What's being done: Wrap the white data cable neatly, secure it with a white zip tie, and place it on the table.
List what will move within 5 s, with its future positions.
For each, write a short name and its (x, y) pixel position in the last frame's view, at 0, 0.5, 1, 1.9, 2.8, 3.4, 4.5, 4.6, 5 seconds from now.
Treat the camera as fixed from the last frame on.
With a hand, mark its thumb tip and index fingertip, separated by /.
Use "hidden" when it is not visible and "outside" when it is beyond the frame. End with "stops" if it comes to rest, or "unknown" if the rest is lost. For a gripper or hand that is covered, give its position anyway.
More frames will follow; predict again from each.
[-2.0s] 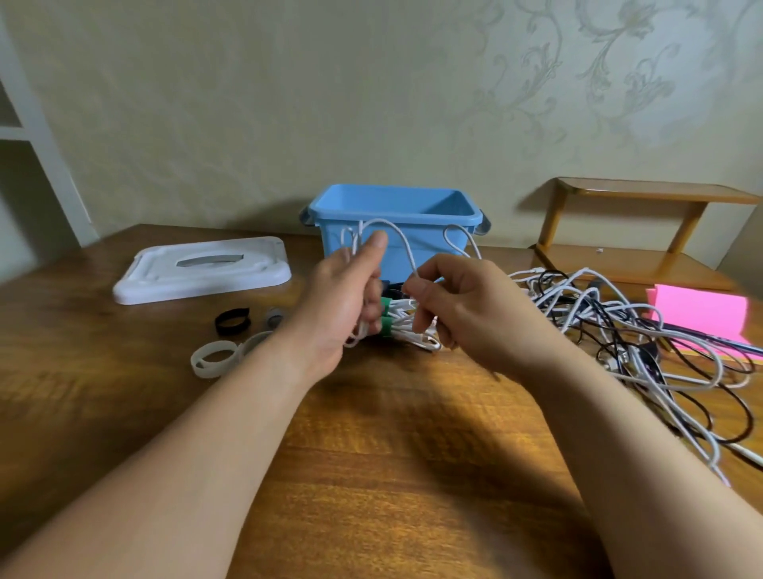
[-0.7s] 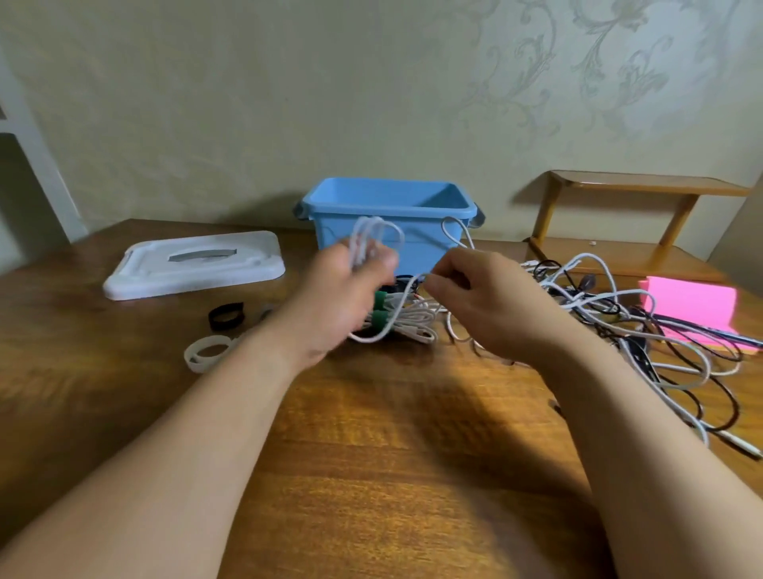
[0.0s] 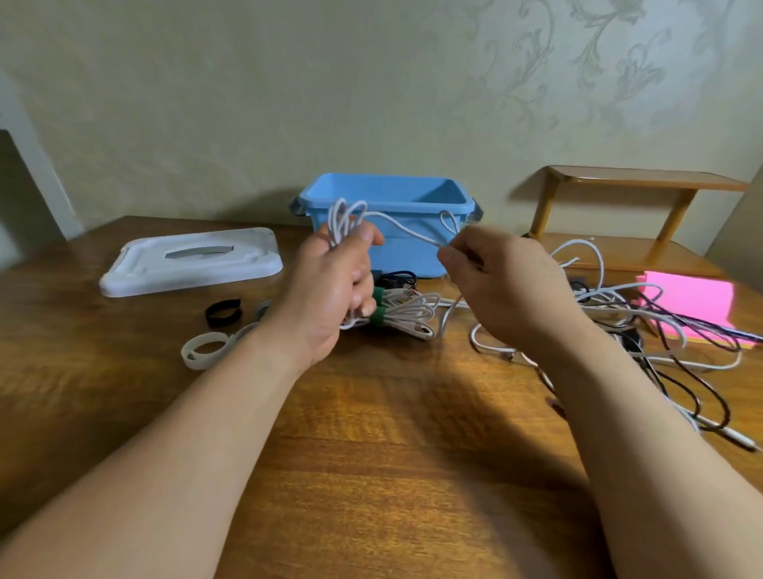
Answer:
white data cable: (348, 233) (368, 249) (291, 226) (407, 271) (354, 236) (375, 256) (326, 231) (349, 265) (346, 255)
left hand: (366, 233)/(378, 247) (403, 233)/(404, 255) (324, 213)/(321, 231) (424, 274)/(433, 303) (380, 229)/(390, 240) (430, 258)/(396, 285) (353, 199)/(348, 256) (369, 194)/(365, 257) (360, 223)/(372, 251)
right hand: (447, 253)/(453, 270) (401, 258)/(407, 264) (456, 261)/(476, 276) (448, 257)/(431, 253) (397, 301)/(422, 310) (470, 247)/(479, 263) (420, 253)/(434, 279) (401, 273)/(418, 288) (386, 294)/(411, 306)

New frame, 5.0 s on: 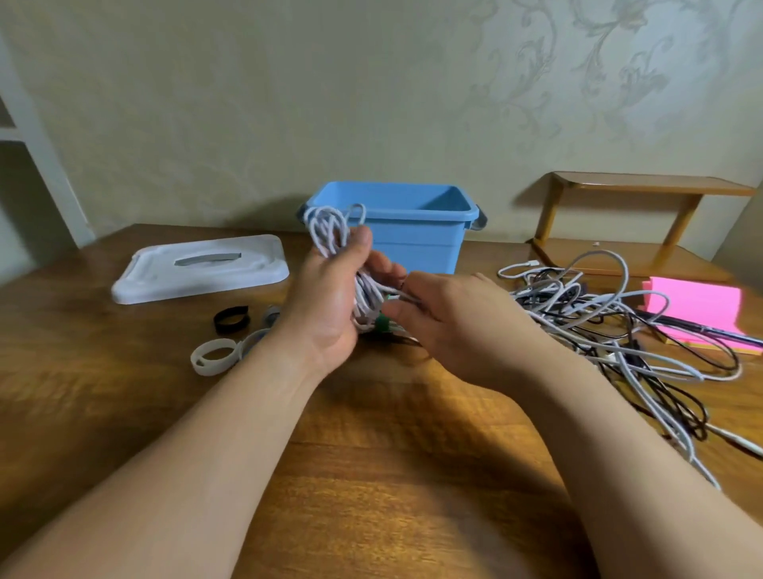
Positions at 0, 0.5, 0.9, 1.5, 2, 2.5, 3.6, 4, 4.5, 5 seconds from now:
white data cable: (352, 263) (376, 256) (366, 242) (369, 255) (396, 272) (418, 278) (431, 264) (342, 249) (139, 229) (318, 239)
white cable tie strap: (215, 357) (215, 357) (215, 357) (215, 357) (215, 357) (215, 357) (215, 357) (215, 357) (203, 361) (367, 283)
left hand: (366, 231)/(378, 258) (402, 270)/(396, 280) (391, 249)/(395, 274) (407, 263)/(416, 266) (436, 297)/(440, 292) (421, 297)/(438, 301) (412, 290)/(409, 289) (337, 272)/(336, 290) (143, 234)/(174, 272) (339, 259)/(335, 265)
right hand: (392, 301)/(416, 313) (452, 256)/(455, 276) (437, 258)/(440, 271) (389, 312)/(403, 316) (437, 282)/(435, 280) (374, 284)/(400, 240) (413, 242)/(426, 245) (319, 222)/(335, 245) (207, 354)/(206, 341) (366, 262)/(368, 284)

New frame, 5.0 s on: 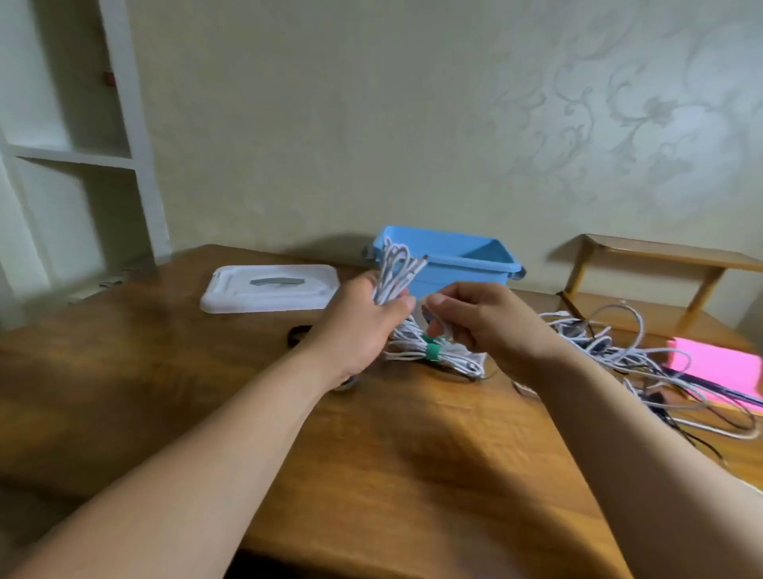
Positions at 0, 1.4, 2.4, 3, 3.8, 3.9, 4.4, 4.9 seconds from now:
white data cable: (395, 277) (429, 298) (451, 306) (462, 310) (454, 300) (453, 300) (466, 305) (475, 303)
white cable tie strap: (430, 316) (507, 297) (437, 319) (453, 315) (445, 307) (445, 307) (454, 313) (466, 308)
left hand: (410, 295)/(406, 300) (442, 308)/(441, 323) (457, 330)/(469, 336) (451, 300)/(495, 310) (429, 296)/(445, 292) (426, 296)/(443, 288) (439, 298)/(459, 287) (474, 328)/(467, 313)
right hand: (432, 299)/(430, 318) (520, 287)/(505, 295) (450, 324)/(449, 343) (464, 317)/(467, 338) (460, 315)/(461, 332) (457, 316)/(455, 327) (463, 322)/(449, 321) (473, 312)/(469, 323)

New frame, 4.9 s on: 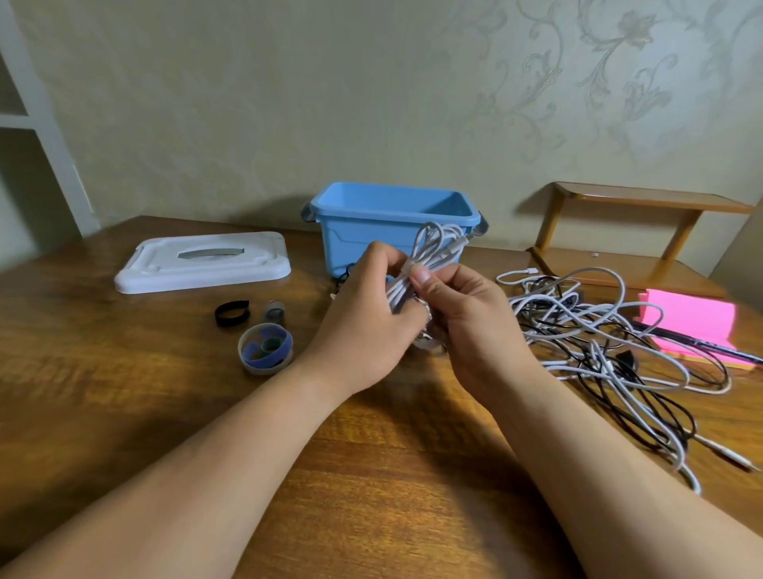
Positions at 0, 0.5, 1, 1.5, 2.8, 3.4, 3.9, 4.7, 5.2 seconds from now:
white data cable: (420, 263) (431, 261) (422, 267) (408, 264) (417, 261) (407, 256) (405, 261) (402, 252) (401, 260)
left hand: (419, 292)/(411, 275) (410, 289)/(410, 262) (408, 285)/(404, 269) (402, 279)/(393, 297) (399, 258)/(400, 273) (391, 256)/(402, 276) (387, 256)/(413, 275) (380, 257)/(393, 273) (377, 259)/(409, 277)
right hand: (418, 273)/(414, 287) (420, 274)/(421, 294) (417, 277)/(410, 303) (419, 280)/(408, 297) (424, 271)/(409, 282) (416, 275)/(414, 285) (412, 278)/(406, 286) (420, 279)/(401, 284) (411, 276)/(407, 294)

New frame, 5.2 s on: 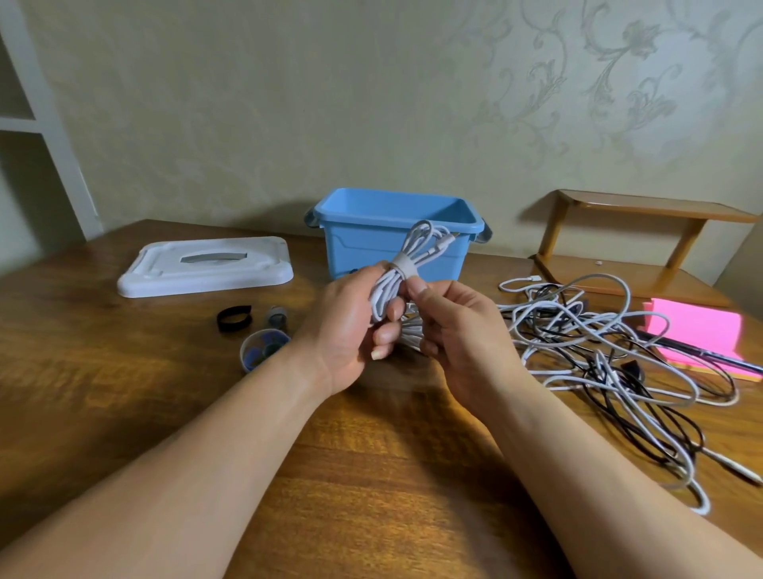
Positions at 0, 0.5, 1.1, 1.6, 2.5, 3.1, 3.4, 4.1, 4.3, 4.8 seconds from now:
white data cable: (405, 267) (406, 263) (418, 262) (396, 284) (380, 352) (417, 375) stops
white cable tie strap: (405, 266) (410, 260) (422, 263) (405, 292) hidden hidden hidden hidden hidden hidden
left hand: (380, 265)/(412, 284) (391, 251)/(421, 292) (409, 261)/(432, 276) (306, 225)/(321, 249) (356, 271)/(360, 285) (374, 280)/(383, 283) (390, 285)/(400, 267) (384, 313)/(386, 338) (390, 325)/(386, 341) (392, 328)/(389, 342)
right hand: (414, 283)/(410, 301) (419, 276)/(419, 293) (424, 270)/(413, 286) (403, 300)/(415, 295) (376, 342)/(377, 327) (403, 312)/(399, 306) (415, 313)/(412, 305) (409, 319)/(413, 318) (410, 331)/(414, 329) (421, 335)/(423, 317)

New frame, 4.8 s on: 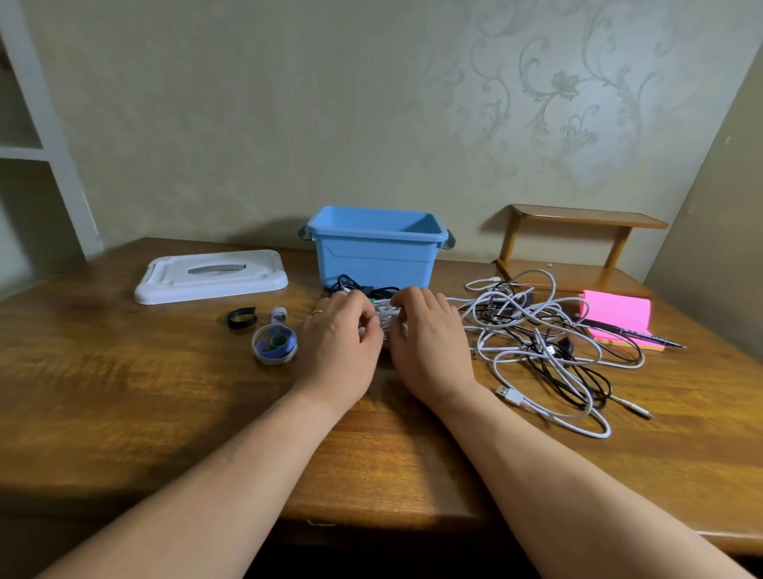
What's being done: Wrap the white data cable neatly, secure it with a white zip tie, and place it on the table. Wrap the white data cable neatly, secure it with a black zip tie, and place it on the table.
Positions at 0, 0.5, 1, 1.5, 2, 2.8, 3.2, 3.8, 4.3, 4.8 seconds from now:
white USB data cable: (539, 356) (539, 356) (539, 356) (539, 356) (539, 356) (539, 356) (541, 420) (478, 340) (421, 340) (420, 336)
left hand: (376, 316)/(373, 326) (377, 324)/(379, 318) (376, 307)/(376, 331) (377, 317)/(380, 316) (385, 330)/(380, 337) (397, 333)/(395, 340) (402, 336)/(401, 338) (355, 284)/(364, 275) (361, 259)/(369, 258) (395, 251)/(403, 273)
right hand: (399, 322)/(400, 309) (401, 319)/(395, 308) (396, 316)/(393, 304) (401, 320)/(394, 281) (412, 313)/(411, 307) (496, 394)/(514, 394) (487, 396)/(491, 388) (381, 298)/(393, 301) (426, 269)/(407, 271) (406, 273)/(402, 270)

